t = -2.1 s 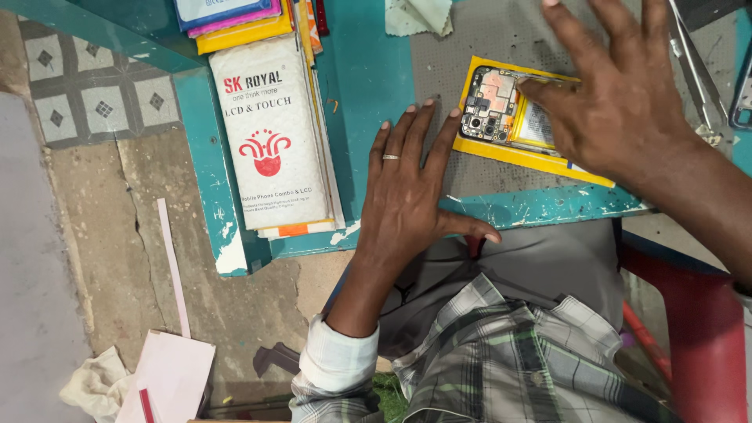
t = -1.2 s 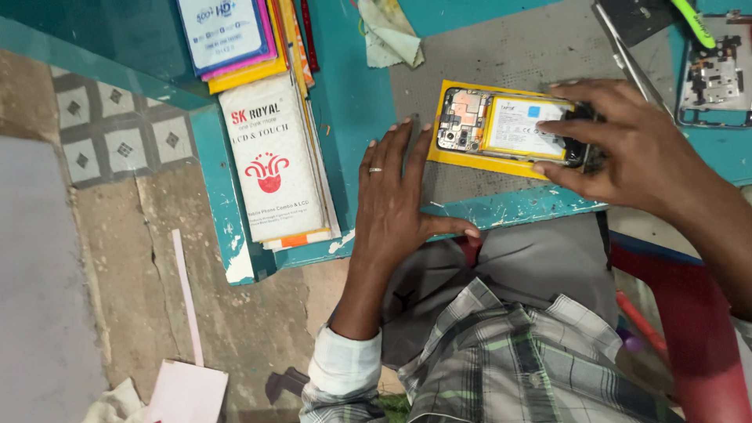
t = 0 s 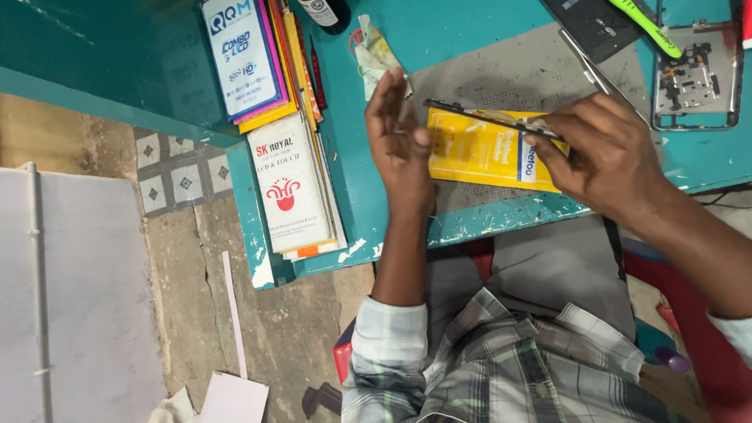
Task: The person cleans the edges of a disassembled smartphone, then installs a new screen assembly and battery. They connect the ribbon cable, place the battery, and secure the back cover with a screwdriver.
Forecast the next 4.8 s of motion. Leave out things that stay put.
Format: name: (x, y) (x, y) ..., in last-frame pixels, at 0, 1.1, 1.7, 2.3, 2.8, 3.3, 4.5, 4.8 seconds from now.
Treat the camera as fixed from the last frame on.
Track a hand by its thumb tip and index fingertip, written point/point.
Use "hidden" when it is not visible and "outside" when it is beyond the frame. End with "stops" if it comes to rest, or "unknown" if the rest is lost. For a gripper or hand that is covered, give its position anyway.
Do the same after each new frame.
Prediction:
opened smartphone with exposed battery: (499, 122) (479, 126) (482, 136) stops
left hand: (430, 129)/(386, 75) (446, 109)/(427, 112) (451, 108)/(432, 109) (451, 109)/(431, 109) (452, 109)/(431, 110) (452, 108)/(431, 111) (455, 100)/(434, 107) (455, 100)/(434, 109)
right hand: (534, 145)/(544, 126) (518, 129)/(514, 115) (509, 137)/(506, 128) stops

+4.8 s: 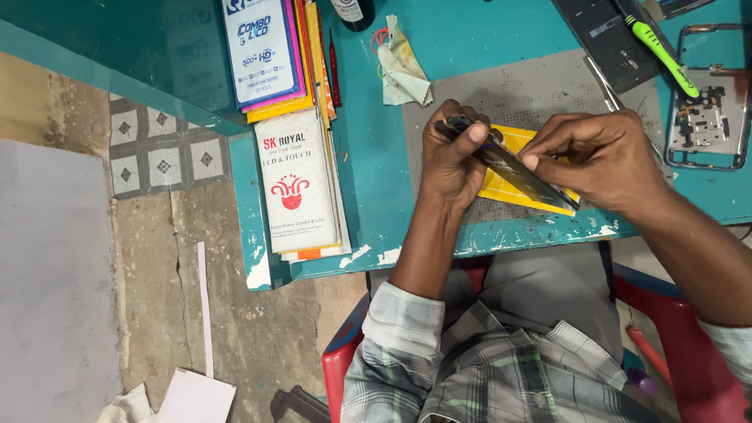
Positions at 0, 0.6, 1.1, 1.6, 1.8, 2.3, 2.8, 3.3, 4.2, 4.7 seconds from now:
opened smartphone with exposed battery: (508, 166) (505, 167) (505, 166) (505, 164) (504, 164) (509, 158) (522, 134) (522, 133) (530, 120) (530, 120)
left hand: (484, 128)/(459, 133) (482, 130)/(457, 133) (483, 129)/(458, 133) (483, 129)/(458, 132) (483, 128)/(458, 131) (476, 112)/(452, 127) (467, 60)/(499, 81) (488, 69)/(481, 56) (571, 223)/(580, 208) (620, 262)/(547, 204)
right hand: (532, 165)/(532, 160) (530, 168)/(530, 163) (532, 165)/(531, 162) (532, 165)/(532, 161) (532, 163)/(532, 159) (542, 163)/(518, 152) (572, 122)/(508, 129) (570, 122)/(504, 134) (581, 117)/(513, 126) (591, 119)/(526, 124)

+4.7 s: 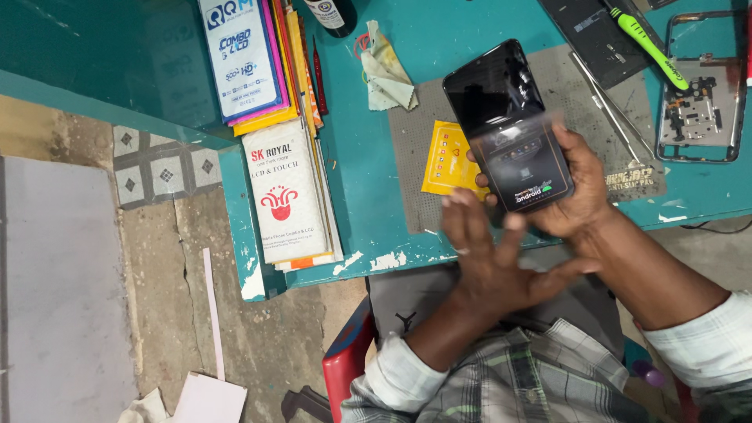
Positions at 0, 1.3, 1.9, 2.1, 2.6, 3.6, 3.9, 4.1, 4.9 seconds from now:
opened smartphone with exposed battery: (509, 126) (506, 126) (500, 134) (500, 135) (522, 136) (496, 165) stops
small metal motherboard cover: (692, 110) (692, 110) (692, 110) (692, 110) (692, 110) (692, 110) (692, 110) (683, 116) (534, 85)
left hand: (594, 269)/(516, 217) (530, 197)/(529, 183) (520, 187)/(524, 124) (502, 144)/(491, 69) (380, 178)/(374, 115) (485, 196)/(443, 133) (485, 201)/(441, 141) (483, 205)/(441, 146) (477, 204)/(433, 145)
right hand: (568, 123)/(506, 129) (563, 118)/(508, 131) (558, 123)/(501, 129) (554, 123)/(492, 130) (536, 166)/(528, 150) (555, 212)/(590, 144) (692, 145)/(735, 137) (679, 141)/(718, 133) (610, 70)/(631, 61)

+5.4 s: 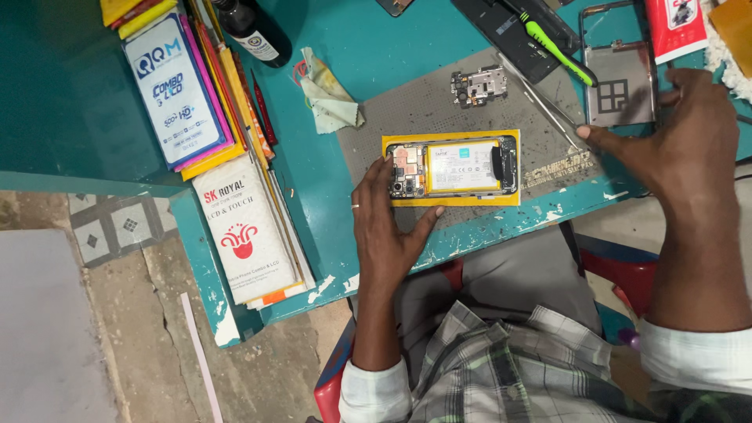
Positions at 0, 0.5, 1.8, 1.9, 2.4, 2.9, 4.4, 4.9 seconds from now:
phone mid-frame with grey plate: (618, 68) (621, 69) (446, 18) (446, 6) (443, 3) outside (390, 26) (331, 57)
left hand: (441, 209)/(388, 159) (444, 210)/(390, 161) (419, 52)/(419, 51) (413, 50)/(411, 43) (406, 40)/(403, 34) (406, 39)/(403, 30) (387, 63)/(379, 37) (335, 45)/(317, 33)
right hand: (586, 134)/(669, 87) (637, 108)/(664, 77) (496, 28)/(498, 8) (496, 17)/(498, 0) (493, 7)/outside outside outside unknown

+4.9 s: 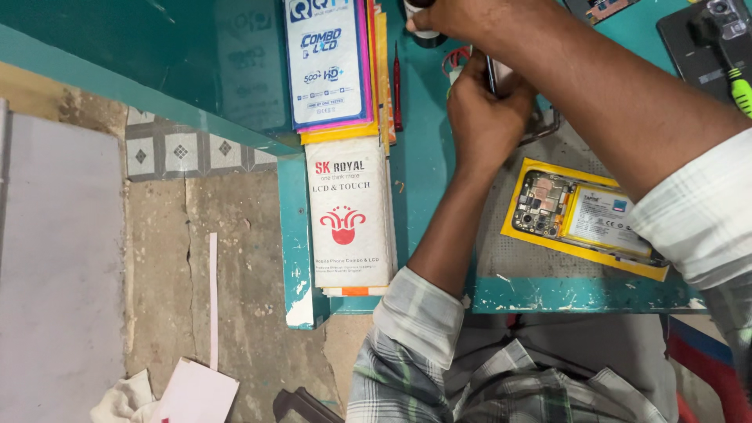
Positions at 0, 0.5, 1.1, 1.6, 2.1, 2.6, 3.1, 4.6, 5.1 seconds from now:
phone mid-frame with grey plate: (511, 82) (531, 70) (573, 123) (577, 126) (579, 128) (581, 129) (579, 132) (581, 136) (564, 106)
dark bottle with white label: hidden hidden (725, 82) (681, 79) (671, 93) (654, 81) (641, 57) hidden outside
left hand: (531, 74)/(510, 53) (543, 81)/(538, 62) (572, 117)/(570, 104) (573, 118)/(570, 107) (578, 116)/(584, 104) (581, 116)/(587, 106) (576, 120)/(565, 108) (580, 126)/(587, 120) (567, 105)/(575, 104)

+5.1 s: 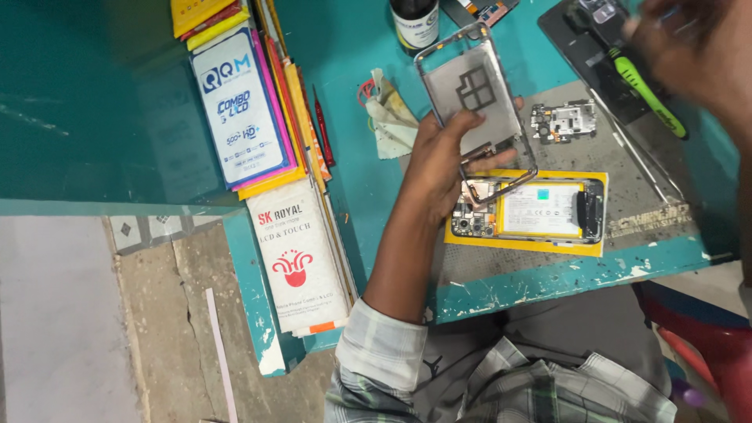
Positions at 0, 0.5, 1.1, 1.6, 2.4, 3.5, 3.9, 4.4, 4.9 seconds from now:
phone mid-frame with grey plate: (475, 113) (462, 112) (470, 112) (470, 109) (487, 114) (495, 108) (501, 114) (487, 110) (489, 111)
green-handled brush: (635, 80) (613, 56) (502, 97) (506, 84) (552, 121) (555, 113) (555, 108) (618, 94) (541, 101)
left hand: (476, 113)/(486, 109) (465, 99)/(468, 82) (474, 105)/(478, 83) (477, 107)/(477, 92) (486, 106)/(484, 76) (499, 109)/(507, 83) (504, 110)/(515, 88) (491, 103)/(489, 69) (495, 105)/(502, 85)
right hand: (611, 47)/(633, 25) (624, 61)/(611, 35) (530, 112)/(519, 85) (527, 120)/(512, 87) (584, 161)/(565, 128) (576, 143)/(562, 109) (584, 152)/(569, 112) (646, 152)/(633, 122) (575, 147)/(557, 107)

